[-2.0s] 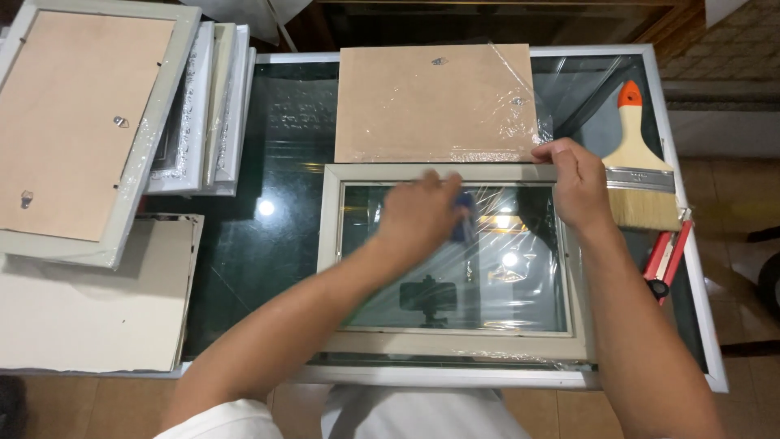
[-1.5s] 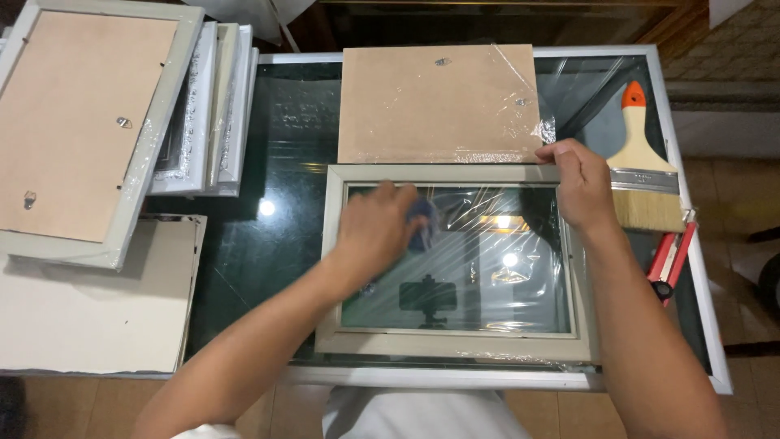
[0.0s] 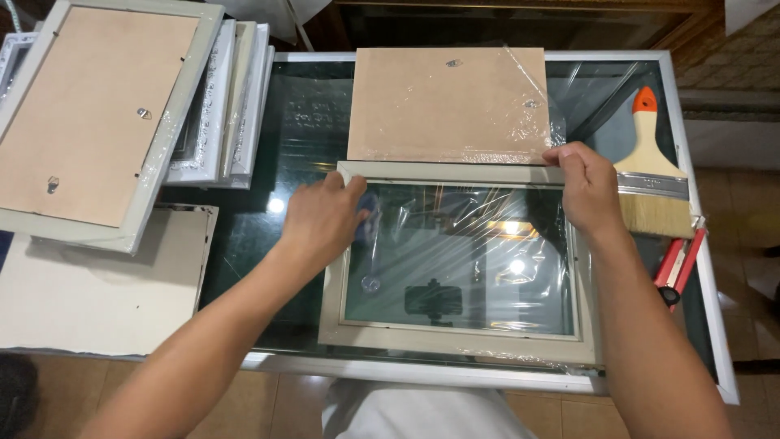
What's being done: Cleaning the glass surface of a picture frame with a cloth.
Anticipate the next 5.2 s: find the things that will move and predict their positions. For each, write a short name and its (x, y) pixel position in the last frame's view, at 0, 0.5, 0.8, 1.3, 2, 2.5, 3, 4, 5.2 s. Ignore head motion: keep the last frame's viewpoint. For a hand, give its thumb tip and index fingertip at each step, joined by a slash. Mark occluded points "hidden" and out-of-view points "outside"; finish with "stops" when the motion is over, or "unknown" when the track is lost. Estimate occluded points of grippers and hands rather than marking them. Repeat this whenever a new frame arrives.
small blue cloth: (364, 219) (361, 219) (365, 241) (460, 311) (376, 266) (382, 247) (389, 227) (401, 219) hidden
left hand: (361, 216)/(355, 188) (353, 218)/(356, 190) (353, 222)/(357, 213) (455, 304)/(471, 279) (374, 262)/(368, 236) (556, 249)/(560, 238) (385, 227)/(377, 199) (390, 202)/(384, 179) (497, 212)/(499, 194)
right hand: (568, 156)/(543, 157) (565, 154)/(541, 157) (568, 154)/(545, 157) (568, 154)/(546, 158) (568, 154)/(545, 158) (570, 156)/(546, 160) (572, 150)/(550, 154) (576, 147)/(550, 154) (594, 140)/(558, 153)

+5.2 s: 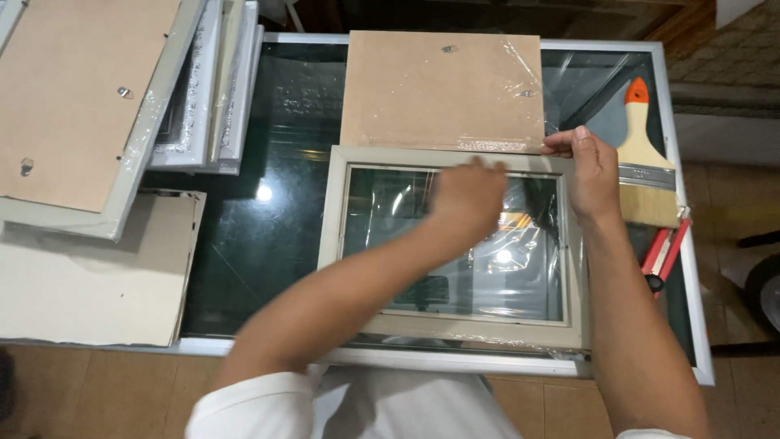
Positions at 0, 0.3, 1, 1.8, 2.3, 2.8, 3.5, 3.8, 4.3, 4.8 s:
small blue cloth: hidden hidden (525, 227) (463, 249) (422, 263) (504, 275) (371, 188) (365, 246) (423, 252) (482, 258)
left hand: (486, 199)/(489, 181) (533, 211)/(530, 190) (528, 228)/(529, 200) (482, 239)/(483, 215) (423, 256)/(425, 221) (503, 274)/(507, 245) (364, 184)/(368, 154) (357, 226)/(372, 215) (477, 274)/(492, 267) (477, 260)/(475, 237)
right hand: (582, 128)/(547, 141) (594, 128)/(548, 141) (591, 129)/(548, 143) (581, 129)/(546, 142) (575, 136)/(545, 145) (569, 134)/(544, 145) (562, 139)/(543, 147) stops

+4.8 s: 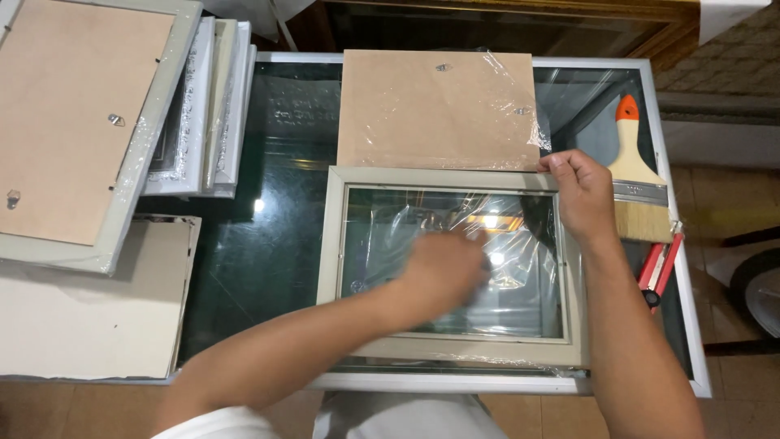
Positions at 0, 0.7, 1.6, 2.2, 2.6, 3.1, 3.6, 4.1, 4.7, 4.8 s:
small blue cloth: (480, 276) hidden (389, 216) (520, 226) (405, 225) (464, 279) (532, 341) (376, 299) (484, 297) (431, 282)
left hand: (475, 278)/(473, 254) (527, 253)/(516, 238) (378, 209)/(357, 184) (509, 208)/(504, 192) (407, 215)/(381, 189) (527, 198)/(525, 198) (528, 318)/(523, 297) (376, 294)/(362, 263) (483, 299)/(472, 267) (434, 278)/(416, 252)
right hand: (556, 158)/(541, 165) (555, 156)/(538, 163) (560, 156)/(539, 165) (569, 154)/(540, 164) (575, 151)/(542, 162) (580, 150)/(540, 163) (570, 156)/(542, 165) (567, 154)/(539, 165) stops

